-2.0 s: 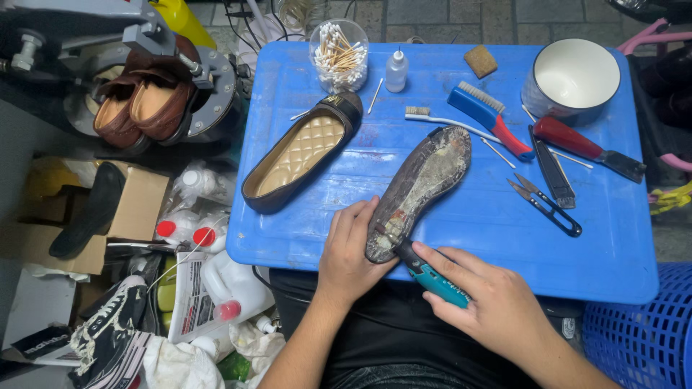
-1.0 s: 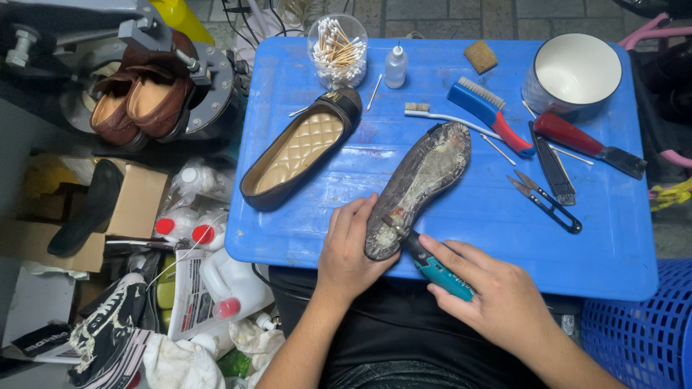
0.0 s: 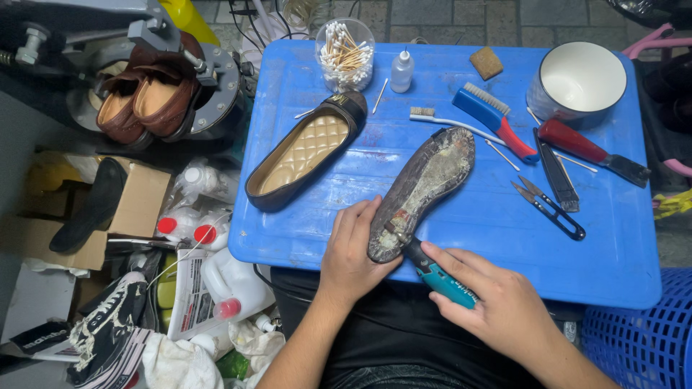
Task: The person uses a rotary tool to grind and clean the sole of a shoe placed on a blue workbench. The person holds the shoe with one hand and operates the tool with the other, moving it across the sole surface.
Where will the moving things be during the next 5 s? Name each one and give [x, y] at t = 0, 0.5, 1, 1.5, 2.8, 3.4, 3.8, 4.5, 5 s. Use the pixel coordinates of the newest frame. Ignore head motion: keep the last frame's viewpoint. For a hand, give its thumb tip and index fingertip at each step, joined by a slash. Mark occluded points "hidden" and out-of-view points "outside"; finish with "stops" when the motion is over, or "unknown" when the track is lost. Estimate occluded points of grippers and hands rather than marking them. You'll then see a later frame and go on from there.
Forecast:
teal rotary tool: [441, 279] [486, 274] [446, 285] [440, 291] [445, 284] [440, 293] [444, 287] [442, 294] [450, 291]
right hand: [434, 301]/[423, 243] [479, 302]/[476, 239] [439, 310]/[428, 246] [435, 317]/[422, 253] [435, 307]/[429, 244] [431, 318]/[423, 253] [434, 312]/[428, 246] [433, 320]/[423, 255] [444, 314]/[437, 251]

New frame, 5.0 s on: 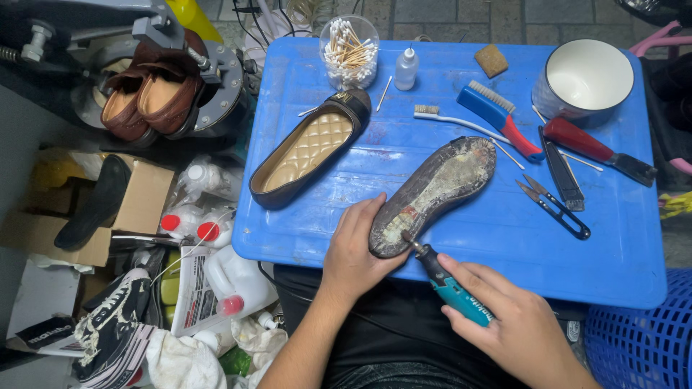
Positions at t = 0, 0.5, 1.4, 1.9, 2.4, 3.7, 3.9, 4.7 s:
teal rotary tool: [454, 291] [463, 275] [454, 288] [471, 260] stops
right hand: [447, 314]/[441, 251] [451, 298]/[448, 236] [446, 312]/[436, 247] [464, 287]/[453, 221] [458, 287]/[449, 225] stops

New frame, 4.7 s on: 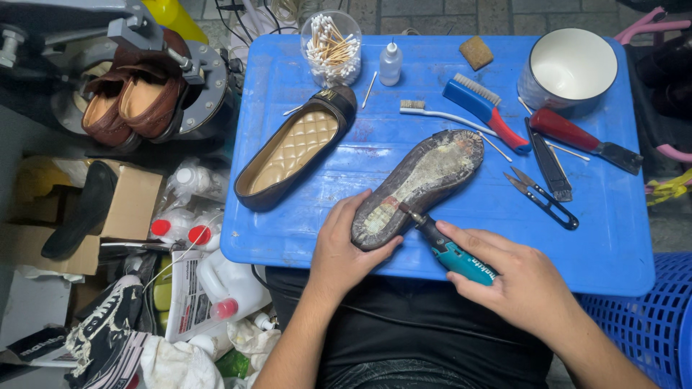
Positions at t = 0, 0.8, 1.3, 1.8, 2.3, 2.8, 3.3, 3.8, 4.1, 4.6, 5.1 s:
teal rotary tool: [456, 256] [454, 265] [456, 261] [453, 270] [457, 261] [457, 269] [454, 264] [452, 270] [448, 275] [443, 279] [439, 284]
right hand: [450, 281]/[437, 220] [449, 291]/[434, 226] [451, 289]/[436, 224] [447, 295]/[434, 232] [448, 286]/[442, 224] [449, 296]/[438, 232] [447, 290]/[436, 227] [447, 295]/[434, 232] [443, 301]/[429, 236] [438, 304]/[425, 240] [434, 311]/[420, 245]

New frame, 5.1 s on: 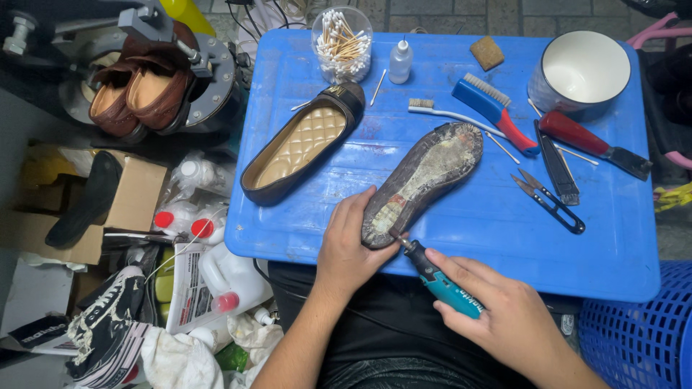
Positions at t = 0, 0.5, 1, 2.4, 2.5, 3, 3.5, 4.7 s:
upturned shoe with worn sole: [422, 183] [428, 167] [428, 160] stops
teal rotary tool: [446, 285] [487, 264] [491, 259] [484, 267] [483, 264] [498, 256] stops
white toothbrush: [455, 115] [469, 103] [465, 94] stops
left hand: [405, 238]/[373, 188] [420, 231]/[381, 173] [436, 227]/[390, 163] [436, 230]/[389, 164] [434, 227]/[388, 164] stops
right hand: [440, 311]/[427, 245] [479, 291]/[472, 227] [482, 290]/[473, 223] [478, 295]/[463, 232] [482, 294]/[466, 227] [489, 283]/[478, 219] [496, 284]/[474, 227] [491, 284]/[467, 219]

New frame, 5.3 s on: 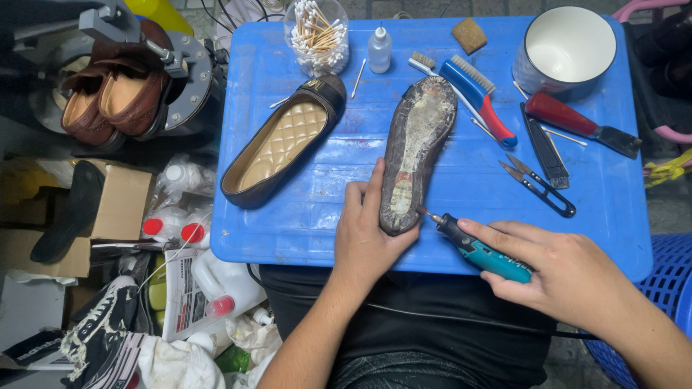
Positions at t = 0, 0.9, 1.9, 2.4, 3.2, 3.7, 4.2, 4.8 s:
upturned shoe with worn sole: [414, 155] [414, 154] [415, 154] [420, 156] [364, 185] [353, 181] stops
teal rotary tool: [484, 252] [481, 259] [473, 268] [539, 266] [563, 254] [511, 253] [506, 250] [505, 255]
left hand: [420, 222]/[379, 157] [420, 224]/[378, 157] [424, 228]/[378, 158] [374, 189]/[428, 159] [413, 201]/[430, 178] [418, 245]/[428, 167] stops
right hand: [484, 282]/[456, 219] [476, 287]/[454, 222] [471, 293]/[443, 232] [525, 293]/[521, 226] [554, 281]/[557, 216] [513, 284]/[484, 225] [510, 281]/[473, 218] [510, 286]/[472, 225]

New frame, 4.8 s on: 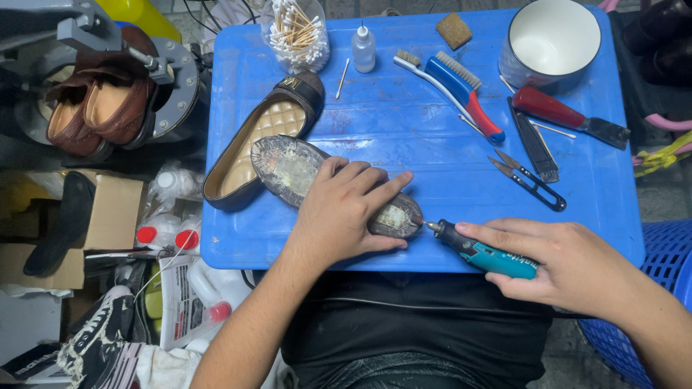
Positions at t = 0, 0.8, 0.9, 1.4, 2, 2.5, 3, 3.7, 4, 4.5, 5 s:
upturned shoe with worn sole: [336, 186] [338, 194] [339, 210] [342, 213] stops
teal rotary tool: [489, 254] [495, 260] [495, 256] [486, 240] [472, 235] [472, 238] [472, 238] [474, 237] [474, 237] [465, 244] [474, 237]
left hand: [404, 248]/[410, 172] [406, 237]/[402, 162] [417, 232]/[389, 157] [389, 224]/[378, 149] [392, 220]/[382, 149] [394, 223]/[381, 154] [392, 222]/[379, 155] [394, 222]/[380, 154] stops
right hand: [495, 284]/[454, 224] [492, 287]/[468, 229] [491, 283]/[476, 226] [474, 267]/[465, 204] [465, 261]/[458, 200] [462, 264]/[453, 200] [463, 265]/[454, 203] [465, 263]/[457, 201] [467, 262]/[457, 200] [460, 270]/[444, 210] [466, 264]/[457, 202]

